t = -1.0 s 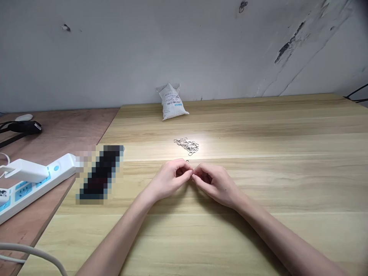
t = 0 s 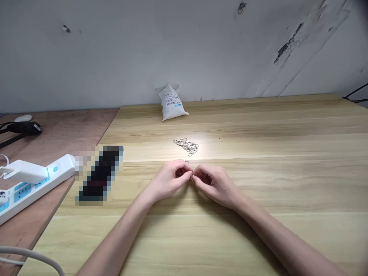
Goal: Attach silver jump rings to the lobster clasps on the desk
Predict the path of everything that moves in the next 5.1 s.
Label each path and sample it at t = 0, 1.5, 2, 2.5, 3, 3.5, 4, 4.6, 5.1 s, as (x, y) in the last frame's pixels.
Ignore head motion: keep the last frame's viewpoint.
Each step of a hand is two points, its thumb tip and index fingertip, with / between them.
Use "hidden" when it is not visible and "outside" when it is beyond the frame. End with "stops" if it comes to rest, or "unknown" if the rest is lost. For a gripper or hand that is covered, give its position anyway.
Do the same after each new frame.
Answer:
silver lobster clasp: hidden (192, 177) (195, 177) (194, 175) (194, 173) (194, 171) (199, 164) (207, 157) (207, 157)
silver jump ring: hidden hidden hidden (192, 172) (191, 170) (191, 171) (181, 162) (166, 154) (164, 155)
left hand: (192, 172)/(194, 178) (192, 172)/(194, 177) (194, 172)/(195, 178) (193, 172)/(194, 178) (189, 171)/(190, 174) (188, 174)/(189, 177) (179, 162)/(179, 165) (165, 157)/(164, 155) (183, 166)/(184, 166)
right hand: (196, 178)/(198, 183) (196, 177)/(197, 182) (196, 175)/(198, 179) (197, 175)/(197, 178) (197, 175)/(196, 179) (197, 174)/(196, 175) (202, 166)/(201, 169) (210, 159)/(208, 160) (205, 163)/(203, 165)

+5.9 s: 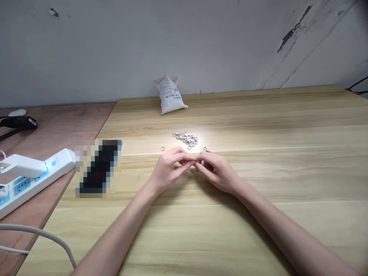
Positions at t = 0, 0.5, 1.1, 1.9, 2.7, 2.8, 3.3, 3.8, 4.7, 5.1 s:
silver lobster clasp: hidden hidden hidden hidden (196, 162) (196, 162) (195, 158) (197, 159) (202, 154) (203, 154)
silver jump ring: hidden hidden hidden hidden hidden (194, 162) (193, 158) (193, 159) (167, 149) (167, 149)
left hand: (193, 162)/(198, 162) (193, 160)/(193, 161) (188, 163)/(189, 168) (193, 161)/(191, 166) (187, 163)/(189, 168) (187, 163)/(190, 167) (191, 162)/(193, 164) (191, 162)/(193, 166) (165, 149)/(166, 149) (190, 148)/(187, 153)
right hand: (198, 164)/(193, 166) (198, 163)/(194, 164) (197, 165)/(200, 172) (202, 163)/(196, 168) (196, 162)/(205, 174) (199, 159)/(205, 171) (198, 158)/(199, 172) (199, 157)/(204, 170) (206, 152)/(210, 153) (206, 153)/(209, 155)

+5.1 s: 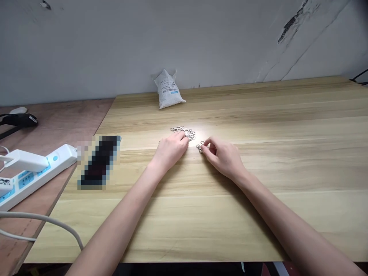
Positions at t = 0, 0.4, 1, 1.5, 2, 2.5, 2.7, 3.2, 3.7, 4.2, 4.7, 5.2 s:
left hand: (187, 142)/(184, 147) (190, 140)/(187, 140) (187, 136)/(189, 140) (191, 134)/(191, 136) (192, 153)/(191, 157) (191, 152)/(187, 157) (194, 154)/(189, 159) (191, 150)/(189, 157) (190, 154)/(194, 153) (191, 157)/(192, 159) stops
right hand: (202, 147)/(206, 148) (203, 147)/(206, 150) (204, 147)/(205, 150) (203, 148)/(205, 151) (194, 154)/(190, 156) (196, 154)/(189, 151) (198, 153)/(193, 152) (197, 153)/(191, 153) (196, 154)/(189, 153) (195, 155)/(188, 155) (193, 154)/(190, 158) (194, 154)/(195, 161)

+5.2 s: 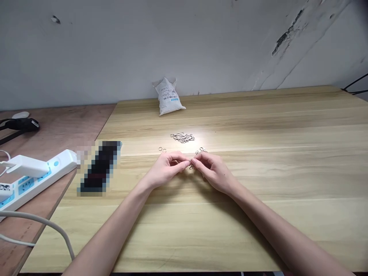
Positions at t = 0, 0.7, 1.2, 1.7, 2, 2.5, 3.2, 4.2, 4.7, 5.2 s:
right hand: (193, 161)/(194, 167) (189, 165)/(187, 166) (188, 167)/(189, 169) (189, 166)/(195, 177) (189, 167)/(196, 178) (190, 170)/(197, 180) (190, 170)/(197, 178) (191, 172)/(198, 179) stops

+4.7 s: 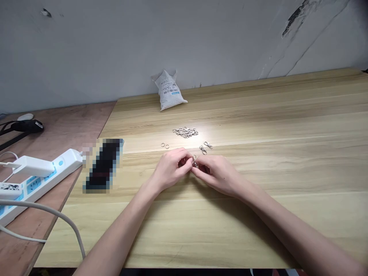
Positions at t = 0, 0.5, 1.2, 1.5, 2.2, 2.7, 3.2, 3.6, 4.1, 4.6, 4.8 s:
silver lobster clasp with ring: (194, 161) (195, 162) (194, 161) (194, 161) (193, 160) (191, 161) (194, 155) stops
left hand: (190, 160)/(192, 165) (190, 161)/(192, 167) (190, 161)/(191, 167) (190, 161)/(191, 167) (190, 159)/(192, 164) (190, 163)/(190, 169) (192, 157)/(193, 161) (194, 156)/(191, 161) (193, 157)/(196, 156) (192, 157)/(194, 158) (192, 157)/(195, 159)
right hand: (195, 169)/(202, 174) (196, 169)/(202, 174) (195, 169)/(202, 175) (195, 169)/(202, 175) (196, 164)/(200, 172) (196, 161)/(200, 172) (196, 159)/(200, 168) (197, 152)/(196, 162) (198, 153)/(200, 162) (196, 154)/(195, 160) (196, 153)/(191, 156)

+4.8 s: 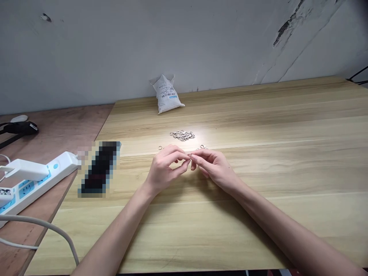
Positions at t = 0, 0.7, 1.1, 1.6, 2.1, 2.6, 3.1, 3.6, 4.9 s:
silver lobster clasp with ring: (190, 156) (190, 158) (190, 160) (188, 162) (187, 158) (189, 161) (192, 166) (189, 162) (188, 159)
left hand: (188, 161)/(191, 162) (191, 162)/(191, 163) (191, 160)/(190, 164) (190, 164)/(188, 167) (185, 159)/(186, 162) (186, 162)/(188, 165) (184, 166)/(186, 169) (185, 163)/(186, 166) (185, 159)/(187, 161)
right hand: (192, 157)/(187, 160) (193, 159)/(189, 160) (195, 160)/(191, 161) (194, 162)/(189, 163) (196, 163)/(191, 166) (192, 164)/(189, 166) (195, 162)/(189, 158) (195, 163)/(195, 166) (192, 161)/(189, 162)

